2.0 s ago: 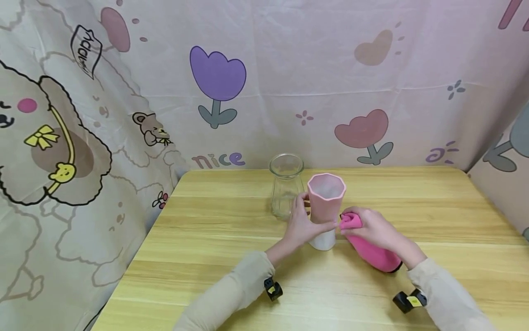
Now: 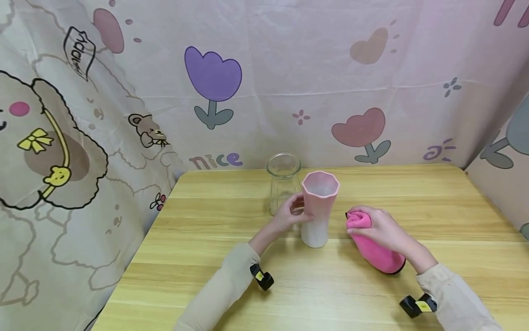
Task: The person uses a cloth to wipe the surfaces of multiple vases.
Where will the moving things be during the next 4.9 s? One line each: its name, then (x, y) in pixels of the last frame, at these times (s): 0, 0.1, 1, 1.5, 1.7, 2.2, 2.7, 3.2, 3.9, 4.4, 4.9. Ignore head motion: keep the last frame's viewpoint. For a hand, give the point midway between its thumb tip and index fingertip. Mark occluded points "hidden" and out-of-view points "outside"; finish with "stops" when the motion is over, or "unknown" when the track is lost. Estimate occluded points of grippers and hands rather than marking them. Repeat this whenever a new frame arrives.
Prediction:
pink cloth: (374, 244) (374, 244) (350, 235) (353, 234) (357, 243) (355, 246) (360, 233) (352, 219) (349, 233) (352, 240) (357, 252)
right hand: (345, 223) (344, 222) (326, 212) (326, 215) (324, 223) (322, 230) (331, 212) (332, 198) (327, 210) (324, 219) (323, 235)

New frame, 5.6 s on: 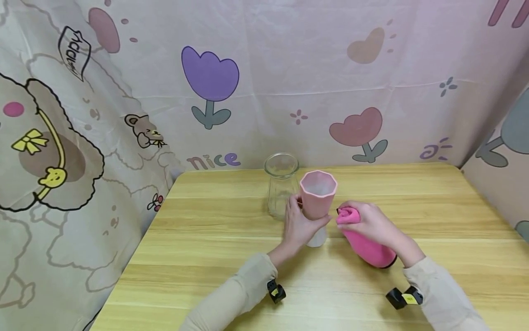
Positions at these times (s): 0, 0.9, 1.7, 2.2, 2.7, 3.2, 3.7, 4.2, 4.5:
pink cloth: (366, 240) (372, 243) (367, 237) (360, 217) (353, 243) (353, 244) (357, 248) (362, 256) (362, 220)
left hand: (315, 208) (316, 216) (308, 216) stops
right hand: (334, 219) (341, 222) (342, 216) (346, 198) (328, 222) (327, 223) (324, 231) (327, 235) (343, 203)

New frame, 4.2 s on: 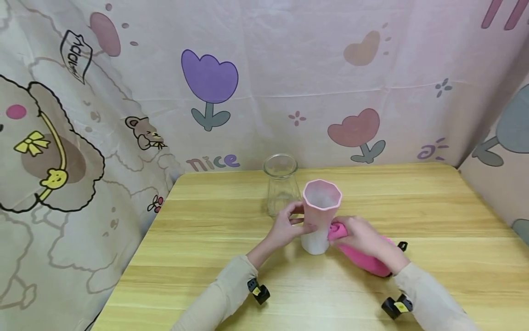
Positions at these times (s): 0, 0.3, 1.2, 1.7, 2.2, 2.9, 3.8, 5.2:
pink cloth: (360, 255) (360, 219) (356, 230) (358, 240) (357, 257) (365, 252) (365, 250) (355, 218)
right hand: (326, 234) (341, 202) (333, 212) (328, 222) (324, 240) (331, 233) (331, 231) (337, 198)

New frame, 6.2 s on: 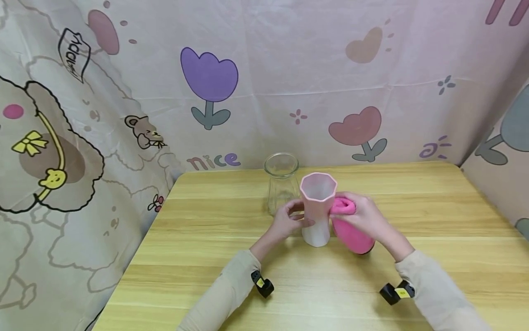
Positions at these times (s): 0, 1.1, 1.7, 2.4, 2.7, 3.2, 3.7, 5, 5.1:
pink cloth: (350, 229) (360, 235) (353, 225) (352, 240) (357, 237) (357, 250) (364, 234) stops
right hand: (327, 210) (331, 213) (329, 202) (324, 218) (325, 218) (323, 235) (338, 211) (342, 213) (342, 214)

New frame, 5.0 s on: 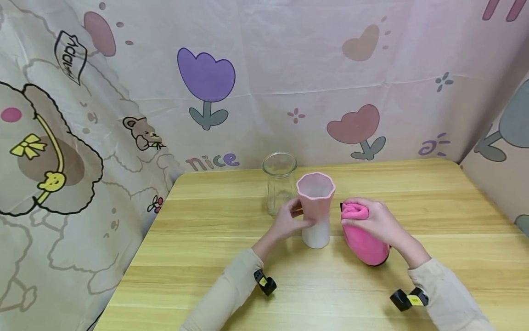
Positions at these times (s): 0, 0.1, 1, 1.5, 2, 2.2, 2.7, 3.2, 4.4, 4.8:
pink cloth: (364, 236) (363, 236) (355, 214) (344, 229) (348, 229) (353, 236) (356, 245) (357, 228) (353, 243) (352, 240)
right hand: (340, 212) (340, 213) (342, 193) (326, 207) (325, 209) (325, 217) (322, 226) (331, 207) (323, 221) (323, 220)

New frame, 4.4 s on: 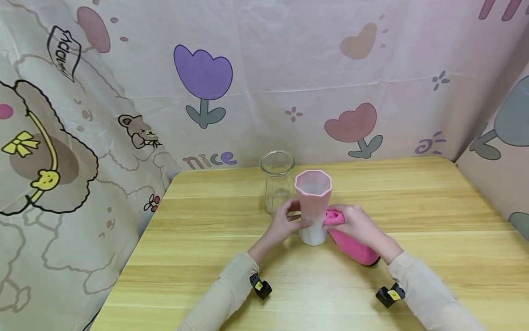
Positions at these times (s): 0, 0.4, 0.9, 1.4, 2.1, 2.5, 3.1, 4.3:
pink cloth: (350, 241) (350, 238) (358, 245) (360, 235) (363, 237) (361, 239) (352, 206) (352, 233)
right hand: (321, 219) (321, 219) (324, 227) (332, 213) (336, 214) (334, 218) (336, 187) (322, 216)

